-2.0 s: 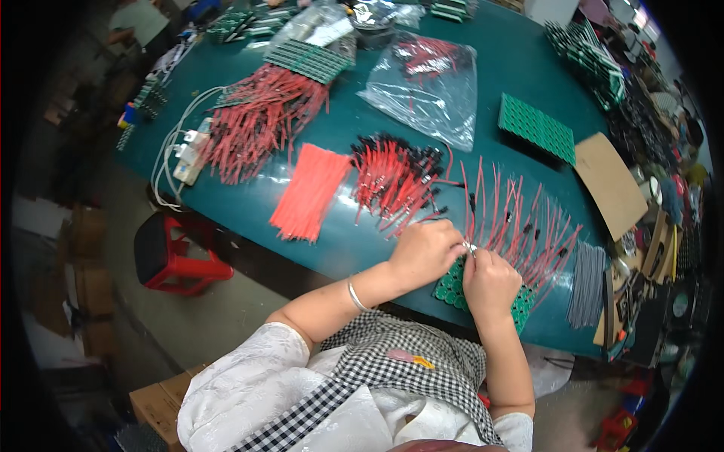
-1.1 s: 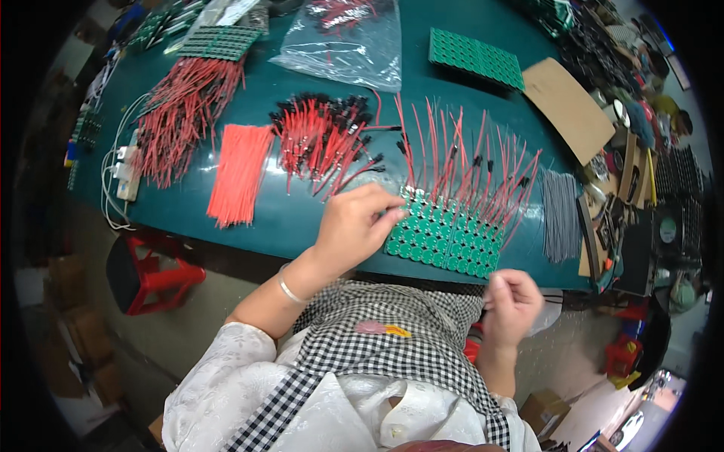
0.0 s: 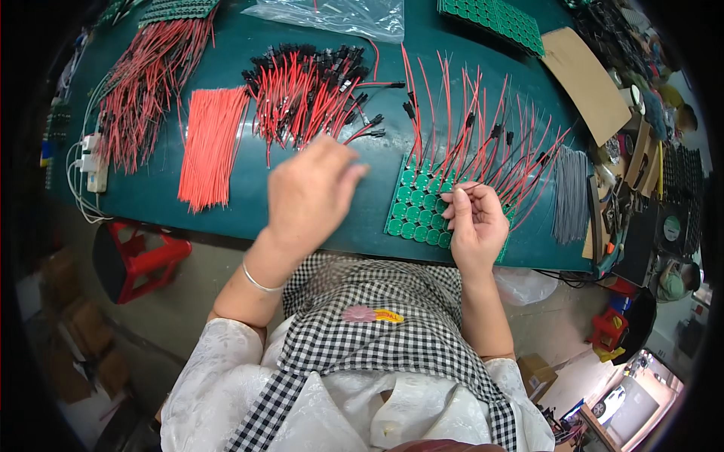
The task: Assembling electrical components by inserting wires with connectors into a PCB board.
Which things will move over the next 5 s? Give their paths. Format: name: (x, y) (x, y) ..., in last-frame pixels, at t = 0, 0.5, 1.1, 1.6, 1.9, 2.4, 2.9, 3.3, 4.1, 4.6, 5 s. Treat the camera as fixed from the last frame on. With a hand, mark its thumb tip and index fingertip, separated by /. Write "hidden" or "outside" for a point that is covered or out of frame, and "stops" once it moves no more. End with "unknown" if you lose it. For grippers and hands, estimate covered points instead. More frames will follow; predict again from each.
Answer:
red-black wire with black connector: (462, 188) (457, 182) (449, 179) (451, 177) (453, 173) (447, 161) hidden hidden hidden hidden hidden
red-black wire with black connector: (359, 132) (359, 132) (357, 139) (339, 145) (343, 160) (342, 161) (435, 195) (458, 186) (448, 187) stops
left hand: (359, 171)/(353, 162) (334, 153)/(325, 152) (335, 157)/(325, 156) (316, 161)/(304, 161) (322, 167)/(314, 160) (325, 171)/(315, 169) (398, 214)/(394, 201) (387, 212)/(381, 206) (330, 159)/(318, 151) (313, 162)/(303, 163) (292, 148)/(292, 152)
right hand: (457, 189)/(455, 190) (448, 183)/(448, 183) (444, 181)/(446, 181) (446, 180)/(448, 180) (443, 179)/(446, 180) (431, 172)/(441, 179) (431, 195)/(428, 195) (435, 193)/(436, 197) (420, 187)/(423, 188) stops

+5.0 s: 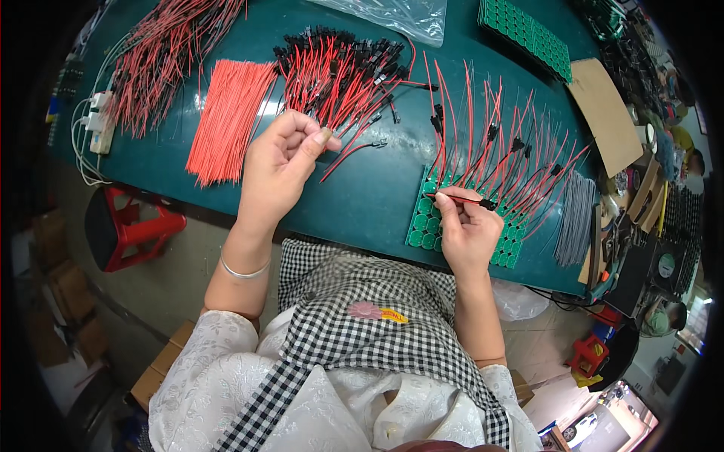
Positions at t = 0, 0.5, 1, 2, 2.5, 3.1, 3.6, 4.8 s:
red-black wire with black connector: (462, 199) (460, 199) (448, 194) (447, 164) stops
red-black wire with black connector: (320, 119) (306, 108) (302, 110) (480, 207) (475, 203) (472, 201) (455, 172) (457, 168)
red-black wire with black connector: (348, 154) (348, 154) (348, 154) (348, 154) (358, 139) (371, 165) (375, 162) (484, 212)
left hand: (320, 133)/(319, 137) (302, 124)/(306, 129) (304, 123)/(312, 112) (364, 168)/(357, 161) (346, 150)/(337, 150) (368, 179)/(368, 157) (374, 185)/(374, 182) (358, 156)/(344, 142)
right hand: (439, 194)/(440, 194) (441, 195)/(442, 194) (432, 193)/(440, 195) (459, 201)/(457, 201) (449, 199)/(449, 199) (449, 195)/(450, 198) (438, 189)/(448, 198) (469, 209)/(470, 211)

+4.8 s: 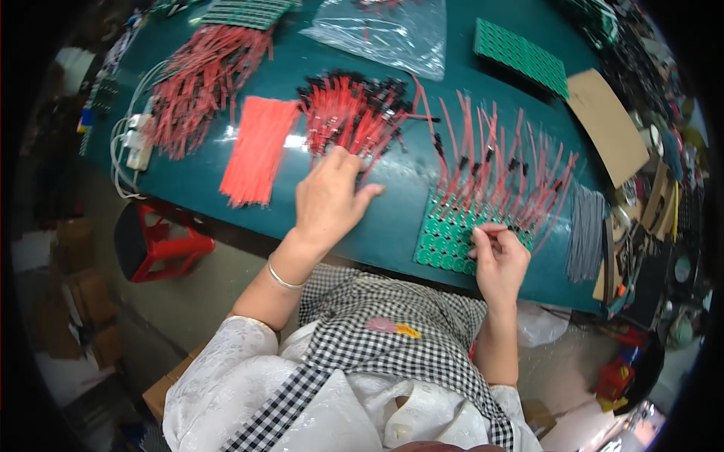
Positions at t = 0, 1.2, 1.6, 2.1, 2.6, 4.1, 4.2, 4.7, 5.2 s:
red-black wire with black connector: (490, 232) (485, 222) (483, 224) (477, 215) (468, 200) hidden hidden hidden hidden
red-black wire with black connector: hidden (375, 155) (385, 158) (387, 159) (409, 171) (504, 245) (508, 247) (503, 234) (513, 234)
red-black wire with black connector: hidden (377, 171) (377, 169) (377, 169) (377, 170) (377, 171) (382, 173) (396, 165) (399, 183)
left hand: (372, 184)/(359, 171) (361, 176)/(361, 180) (371, 188)/(370, 191) (374, 191)/(372, 196) (387, 200)/(387, 201) (374, 180)/(362, 176) (374, 178)/(363, 176) (386, 173)/(377, 164) (393, 203)/(394, 200)
right hand: (476, 230)/(477, 232) (467, 219)/(472, 225) (467, 219)/(472, 226) (464, 221)/(473, 228) (458, 214)/(470, 218) (480, 241)/(483, 242) (480, 239)/(483, 242) (482, 230)/(483, 234) (487, 230)/(489, 234)

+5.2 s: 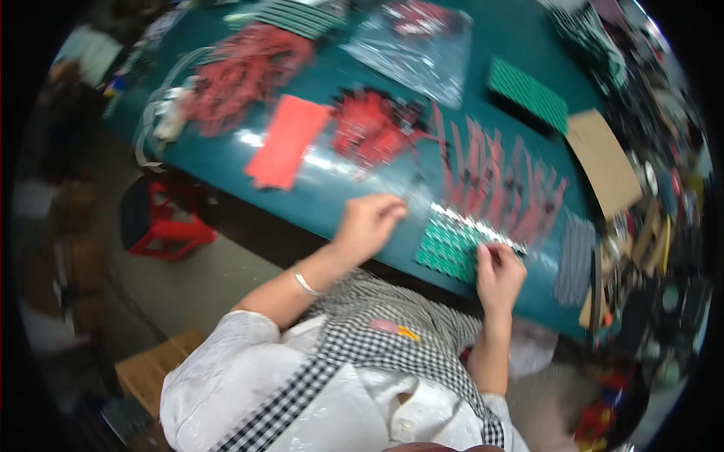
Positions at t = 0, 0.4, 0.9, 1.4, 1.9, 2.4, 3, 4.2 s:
red-black wire with black connector: (506, 250) (493, 251) (492, 250) (493, 249) (485, 242) (482, 233) (488, 212) (488, 212)
red-black wire with black connector: (409, 192) (397, 186) (403, 189) (407, 190) (409, 189) (410, 190) hidden (500, 251)
left hand: (401, 209)/(403, 207) (397, 208)/(398, 209) (401, 212)/(401, 213) (404, 214)/(402, 215) (404, 213)/(403, 214) (404, 214)/(406, 213) (428, 254)/(433, 250) (352, 178)/(345, 179)
right hand: (483, 245)/(484, 249) (473, 240)/(475, 243) (473, 238)/(475, 241) (475, 240)/(476, 240) (475, 236)/(479, 235) (468, 235)/(476, 238) (453, 252)/(458, 245) (485, 244)/(485, 246)

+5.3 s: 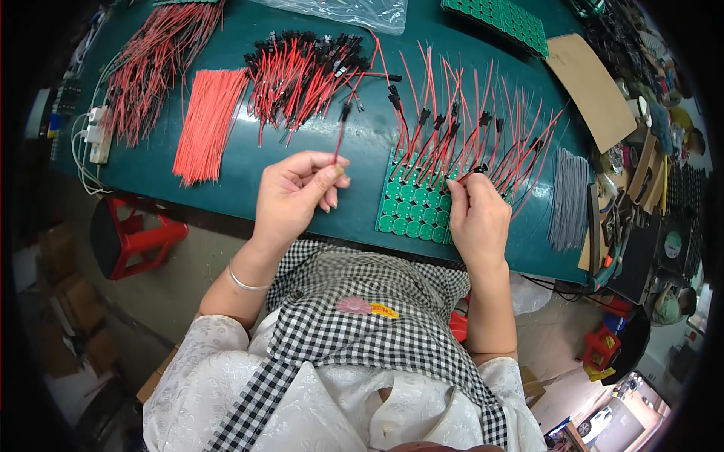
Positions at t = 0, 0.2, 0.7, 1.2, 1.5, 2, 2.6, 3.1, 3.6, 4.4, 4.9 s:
red-black wire with black connector: (466, 175) hidden hidden hidden hidden hidden hidden hidden (491, 154) stops
red-black wire with black connector: (339, 136) (361, 136) (406, 173) (448, 212) (447, 218) (464, 220) (482, 223) (491, 204) (497, 203) stops
red-black wire with black connector: hidden hidden hidden hidden hidden hidden hidden hidden (321, 114) (323, 156) (340, 154)
left hand: (332, 166)/(342, 161) (350, 172)/(357, 168) (371, 195)/(374, 186) (400, 228)/(395, 223) (399, 228)/(393, 223) (381, 207)/(379, 208) (361, 89)/(356, 67) (322, 102)/(323, 94) (298, 135)/(300, 126) (304, 157)/(304, 142) (326, 158)/(316, 157)
right hand: (452, 181)/(464, 188) (455, 178)/(464, 184) (451, 197)/(459, 189) (420, 216)/(418, 216) (416, 220)/(415, 215) (473, 219)/(475, 222) (459, 225)/(463, 225) (470, 201)/(471, 203) stops

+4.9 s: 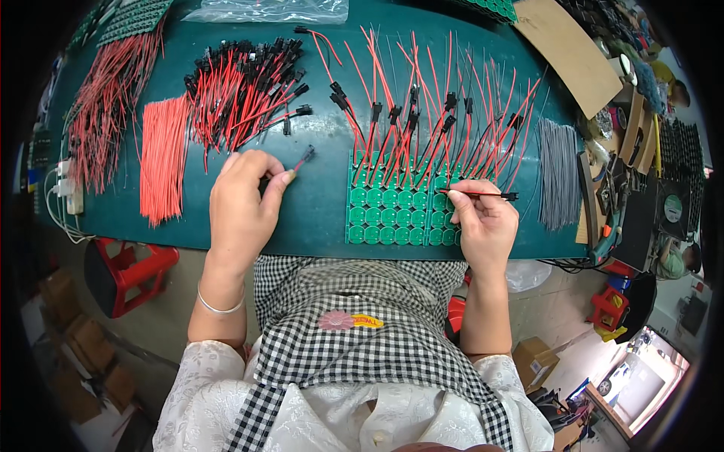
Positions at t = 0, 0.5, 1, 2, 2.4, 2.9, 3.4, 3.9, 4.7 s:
red-black wire with black connector: (297, 166) (240, 163) (236, 158) (448, 238) (493, 203) (490, 198) (486, 200) (484, 202) hidden
red-black wire with black connector: hidden hidden hidden hidden hidden (269, 107) (287, 161) (295, 172) (431, 233)
red-black wire with black connector: hidden hidden hidden hidden hidden hidden (265, 160) (272, 158) (402, 232)
left hand: (283, 173)/(272, 175) (232, 147)/(247, 133) (226, 149)/(248, 127) (407, 260)/(403, 261) (285, 125)/(274, 101) (262, 112)/(252, 121) (286, 158)/(284, 158) (293, 161)/(300, 163) (410, 247)/(403, 246)
right hand: (452, 191)/(453, 191) (452, 193)/(453, 191) (451, 188)/(455, 191) (435, 235)/(430, 229) (473, 199)/(473, 199) (470, 192)/(470, 189) (469, 193)/(470, 190) (467, 195)/(471, 194) (447, 223)/(444, 210)

